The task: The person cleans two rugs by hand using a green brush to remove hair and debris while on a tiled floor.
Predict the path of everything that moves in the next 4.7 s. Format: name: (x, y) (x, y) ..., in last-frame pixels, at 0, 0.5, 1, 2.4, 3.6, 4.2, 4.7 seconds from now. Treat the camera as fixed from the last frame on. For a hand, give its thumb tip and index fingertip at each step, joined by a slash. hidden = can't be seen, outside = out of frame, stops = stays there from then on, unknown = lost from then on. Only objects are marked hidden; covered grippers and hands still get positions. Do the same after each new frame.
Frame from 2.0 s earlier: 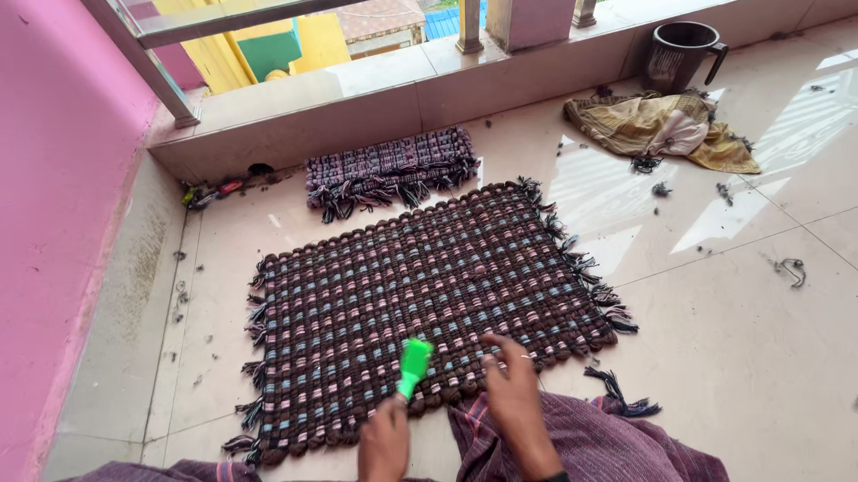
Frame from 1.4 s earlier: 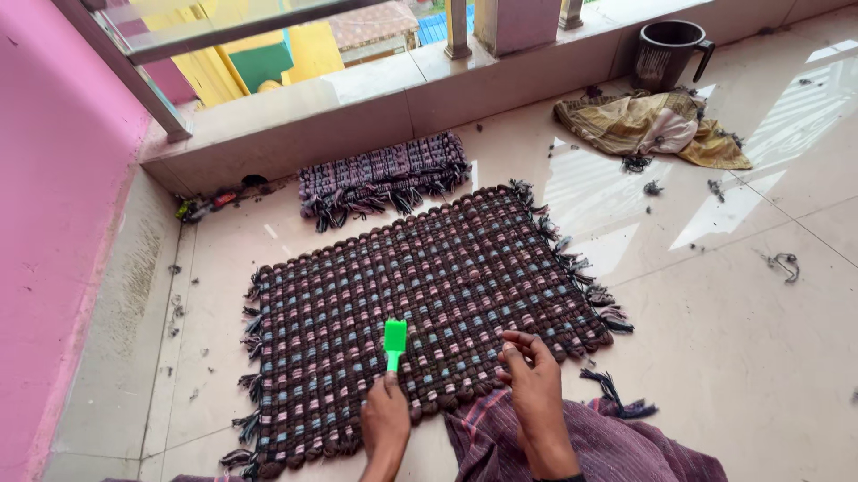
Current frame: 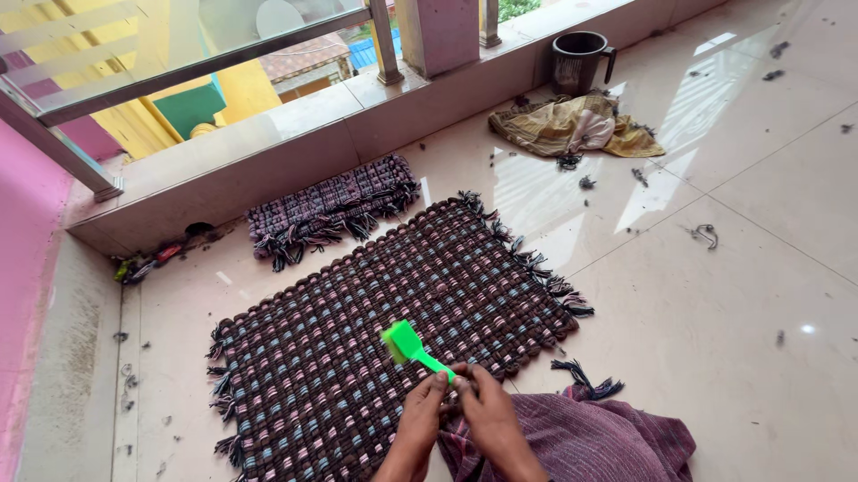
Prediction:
green hand brush: (416, 352) (434, 366) (470, 353) (546, 352) (454, 311) (525, 286) (531, 279)
left hand: (441, 376)/(459, 374) (439, 457)/(415, 397) (446, 471)/(418, 399) (436, 456)/(419, 410) (434, 384)/(412, 343) (451, 306)/(438, 280) (526, 251)/(518, 239)
right hand: (459, 378)/(457, 374) (461, 388)/(467, 391) (513, 376)/(508, 375) (594, 359)/(601, 367) (492, 310)/(493, 324) (549, 305)/(552, 337) (552, 303)/(554, 335)

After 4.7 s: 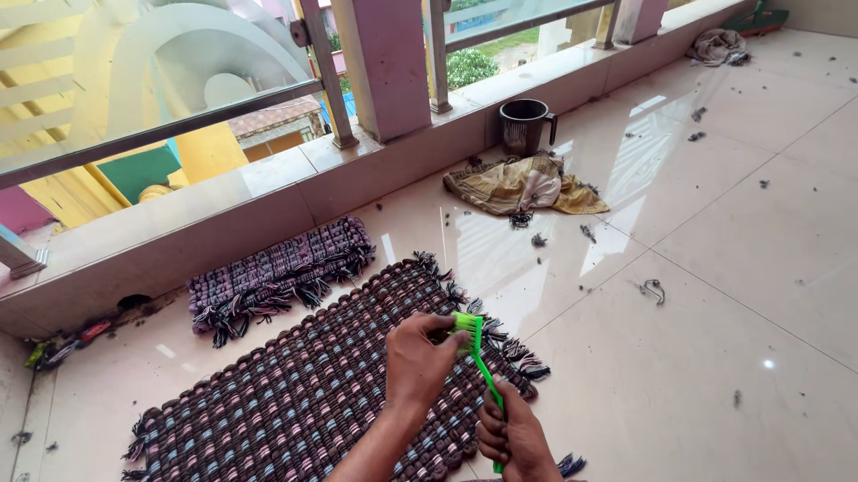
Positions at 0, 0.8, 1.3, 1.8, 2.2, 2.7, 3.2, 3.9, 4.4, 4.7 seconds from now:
green hand brush: (477, 356) (472, 336) (444, 366) (407, 431) (337, 455) (432, 381) (540, 355) (513, 400) (359, 431) (317, 442)
small gray lint clump: (453, 329) (523, 337) (566, 342) stops
left hand: (465, 335)/(458, 321) (626, 264)/(653, 244) (390, 396)/(377, 368) unknown
right hand: (500, 380)/(503, 417) (497, 372)/(494, 402) (467, 389)/(473, 420) (429, 443)/(447, 466) (375, 442)/(375, 449) (458, 384)/(460, 400) (530, 386)/(529, 394) (536, 410)/(550, 410) (376, 451)/(394, 461) (345, 434)/(354, 437)

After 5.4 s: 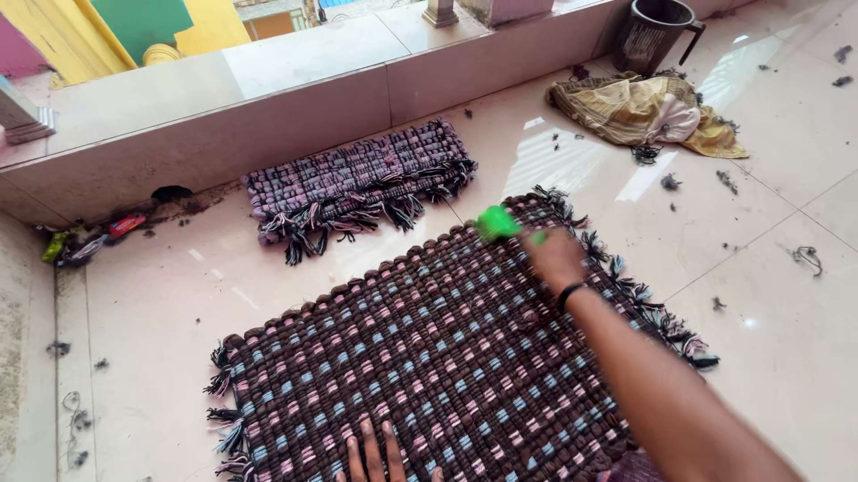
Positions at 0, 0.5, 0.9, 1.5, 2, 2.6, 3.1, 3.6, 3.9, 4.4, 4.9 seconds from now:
green hand brush: (511, 229) (510, 249) (580, 196) (624, 209) (568, 281) (641, 269) (688, 310) (705, 341) (750, 347) (764, 384) outside
left hand: (430, 461)/(388, 424) (475, 414)/(458, 388) (488, 405)/(478, 378) (487, 410)/(474, 378) (493, 428)/(479, 381) (493, 422)/(477, 375) (497, 423)/(481, 376) (508, 430)/(499, 393) (569, 430)/(548, 374) (556, 446)/(542, 389) outside
right hand: (520, 235)/(524, 244) (527, 270)/(538, 281) (591, 218)/(593, 232) (620, 224)/(626, 246) (607, 280)/(617, 299) (661, 291)/(670, 307) (702, 337)/(711, 348) (735, 363)/(743, 380) (770, 377)/(772, 399) (788, 415)/(800, 433) outside

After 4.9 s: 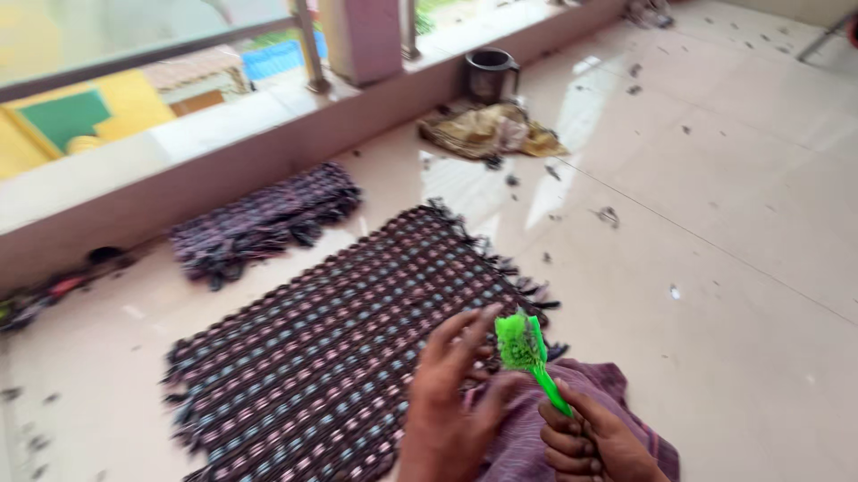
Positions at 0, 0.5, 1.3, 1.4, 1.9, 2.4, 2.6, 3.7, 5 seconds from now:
green hand brush: (534, 364) (490, 391) (462, 410) (449, 400) (471, 321) (472, 326) (472, 328) (456, 335) (434, 326)
large dark brown woven rug: (351, 345) (351, 345) (351, 345) (351, 345) (351, 345) (351, 345) (351, 345) (395, 326) (371, 349)
elongated dark lint clump: (520, 321) (487, 338) (427, 368) (415, 363) (433, 289) (592, 242) (601, 254) stops
left hand: (514, 380)/(492, 316) (414, 406)/(411, 391) (417, 401)/(408, 382) (415, 395)/(406, 377) (476, 278)/(469, 270) (652, 176)/(654, 160) (622, 192)/(627, 177) (346, 476)/(336, 432) outside/(311, 454)
right hand: (560, 385)/(579, 428) (517, 416)/(534, 465) (492, 427)/(509, 472) (484, 417)/(499, 460) (486, 335)/(489, 360) (495, 310)/(499, 330) (485, 321)/(490, 343) (473, 347)/(470, 370) (449, 340)/(456, 340)

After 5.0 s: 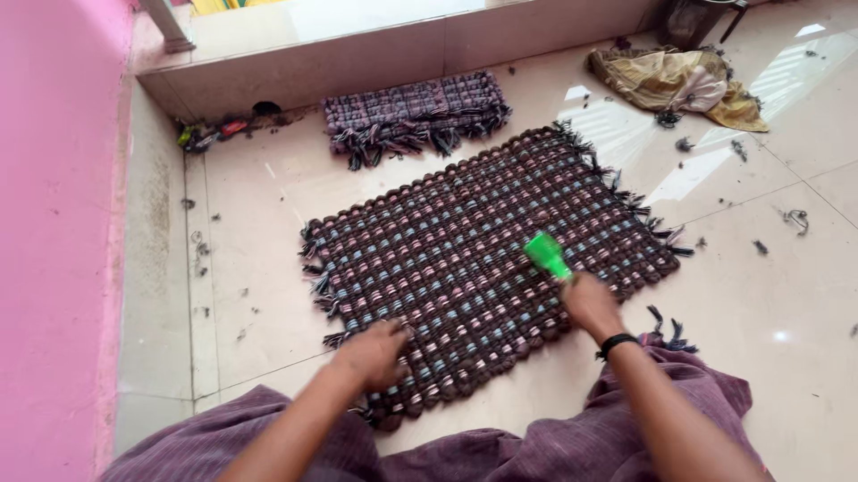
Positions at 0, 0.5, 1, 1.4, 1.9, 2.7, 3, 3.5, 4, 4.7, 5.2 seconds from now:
green hand brush: (554, 264) (440, 307) (381, 330) (435, 256) (479, 270) (438, 267) (390, 283) (389, 267) (435, 247) (431, 323) (447, 313)
left hand: (407, 377)/(413, 329) (363, 321)/(360, 310) (350, 302)/(350, 294) (349, 297)/(355, 281) (362, 308)/(369, 298) (353, 304)/(361, 294) (356, 298)/(355, 285) (348, 295)/(350, 275) (351, 305)/(365, 288) (354, 319)/(374, 300) (363, 323)/(381, 320)
right hand: (566, 282)/(571, 285) (463, 331)/(468, 289) (408, 349)/(407, 317) (450, 279)/(448, 277) (487, 289)/(485, 291) (448, 283)/(447, 272) (411, 297)/(406, 285) (398, 269)/(391, 269) (441, 259)/(433, 248) (459, 340)/(450, 328) (466, 337)/(456, 322)

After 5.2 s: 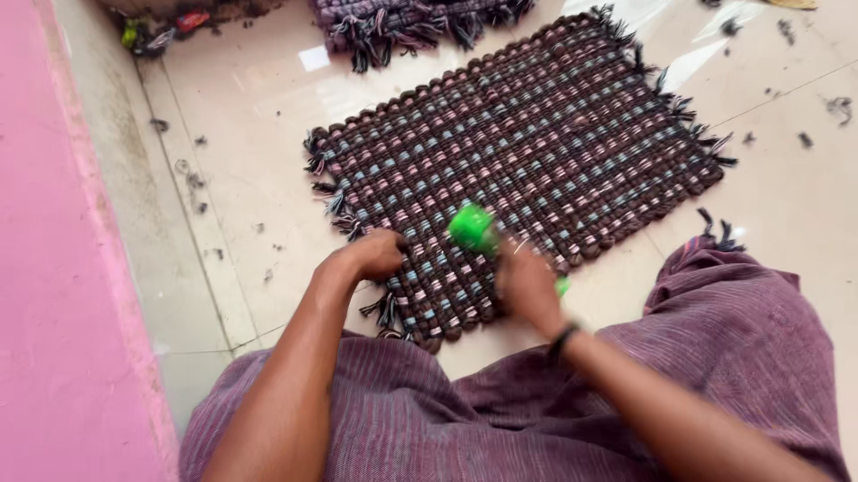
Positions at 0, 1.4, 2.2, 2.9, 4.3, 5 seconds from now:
green hand brush: (488, 237) (508, 247) (433, 315) (471, 273) (448, 225) (479, 262)
left hand: (394, 258)/(409, 254) (389, 266)/(405, 260) (389, 258)/(389, 263) (398, 269)/(399, 275) (397, 248)/(394, 230) (416, 248)/(422, 197)
right hand: (513, 259)/(498, 245) (510, 275)/(502, 261) (461, 321)/(444, 301) (485, 289)/(479, 266) (469, 249)/(456, 229) (503, 270)/(484, 248)

